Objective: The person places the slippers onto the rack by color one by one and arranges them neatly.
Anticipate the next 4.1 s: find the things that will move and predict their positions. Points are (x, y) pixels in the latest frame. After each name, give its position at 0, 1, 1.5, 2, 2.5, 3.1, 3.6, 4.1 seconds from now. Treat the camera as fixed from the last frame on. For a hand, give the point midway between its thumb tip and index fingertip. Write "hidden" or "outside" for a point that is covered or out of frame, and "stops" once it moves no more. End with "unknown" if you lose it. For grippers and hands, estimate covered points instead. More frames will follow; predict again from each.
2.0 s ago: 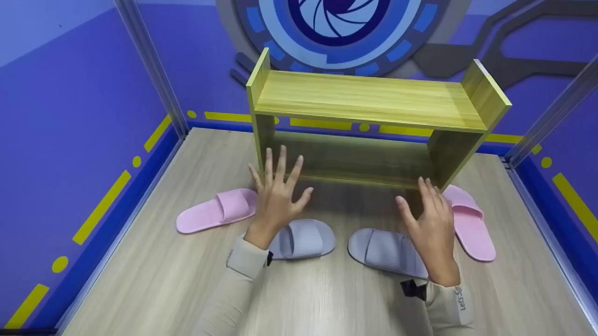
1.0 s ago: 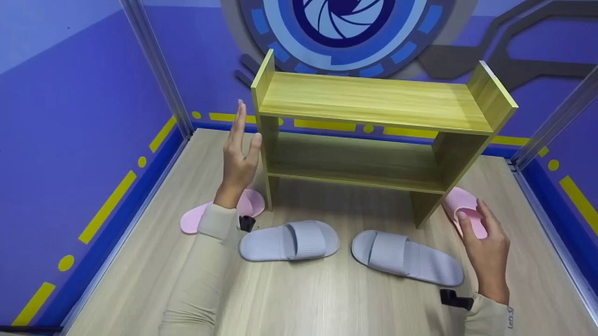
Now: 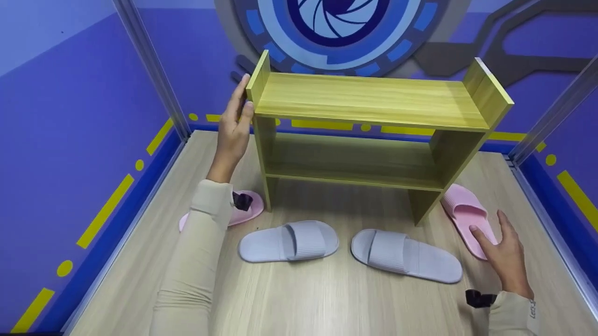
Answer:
right hand: (489, 223) (482, 233) (480, 234) (479, 238) (482, 238) (491, 242) (492, 246) (497, 246)

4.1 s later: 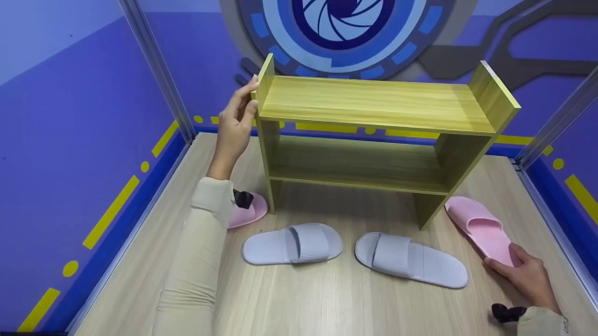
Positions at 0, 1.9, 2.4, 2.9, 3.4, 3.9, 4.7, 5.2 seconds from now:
pink slipper: (484, 232) hidden (509, 233) (498, 220) (483, 206) (474, 187) (453, 170) (453, 164)

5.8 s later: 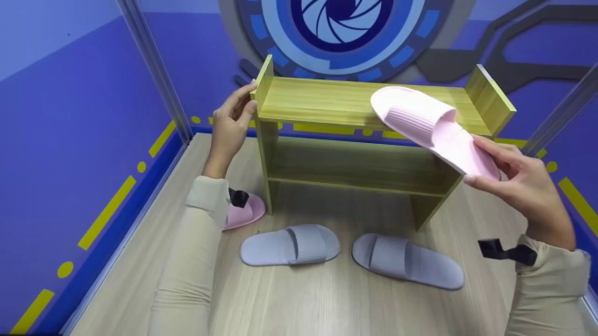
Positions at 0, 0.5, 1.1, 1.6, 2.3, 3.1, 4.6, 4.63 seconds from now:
pink slipper: (434, 130) (427, 110) (428, 100) (416, 100) (409, 99) stops
left hand: (261, 97) (261, 98) (261, 98) (260, 98) (260, 98) (261, 98) (256, 137) (255, 140)
right hand: (473, 164) (455, 144) (448, 130) (426, 129) (414, 129) (407, 133) (419, 109) (421, 108)

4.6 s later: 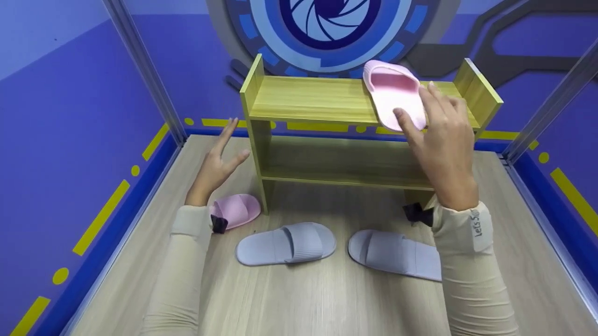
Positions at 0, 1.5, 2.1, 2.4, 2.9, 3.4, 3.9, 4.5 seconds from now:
left hand: (247, 139) (214, 212) (211, 224) (211, 225) (209, 226) (207, 230) (203, 231) (201, 229)
right hand: (409, 103) (489, 106) (496, 108) stops

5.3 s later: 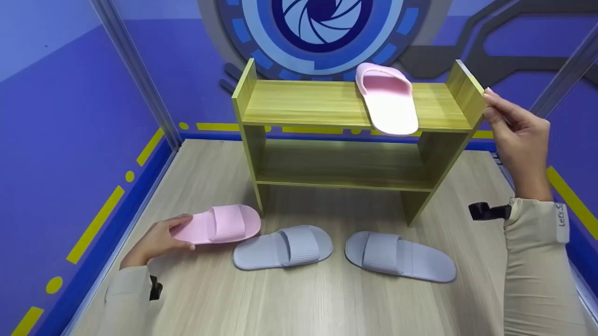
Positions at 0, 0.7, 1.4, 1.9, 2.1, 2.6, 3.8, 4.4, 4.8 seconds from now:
pink slipper: (214, 226) (230, 223) (242, 220) (254, 216) (258, 215) (268, 210) (289, 193) (297, 168) (299, 149)
left hand: (199, 234) (214, 229) (224, 226) (235, 223) (238, 221) (246, 217) (263, 204) (268, 186) (271, 170)

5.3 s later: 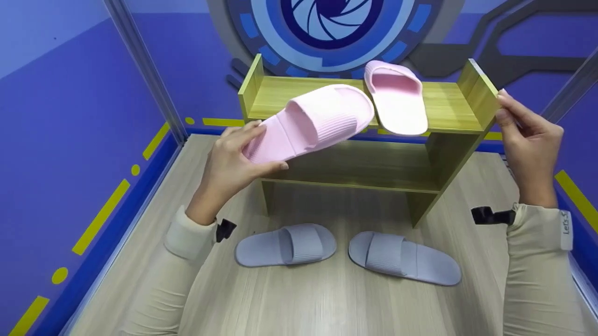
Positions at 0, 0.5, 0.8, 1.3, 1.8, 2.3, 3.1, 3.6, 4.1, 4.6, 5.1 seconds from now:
pink slipper: (308, 125) (311, 113) (312, 113) (308, 116) (309, 116) (313, 111) (315, 103) (313, 104) (317, 101) (324, 99) (328, 96)
left hand: (281, 149) (288, 138) (290, 137) (285, 134) (283, 136) (294, 134) (304, 128) (294, 129) (302, 128) (318, 128) (327, 127)

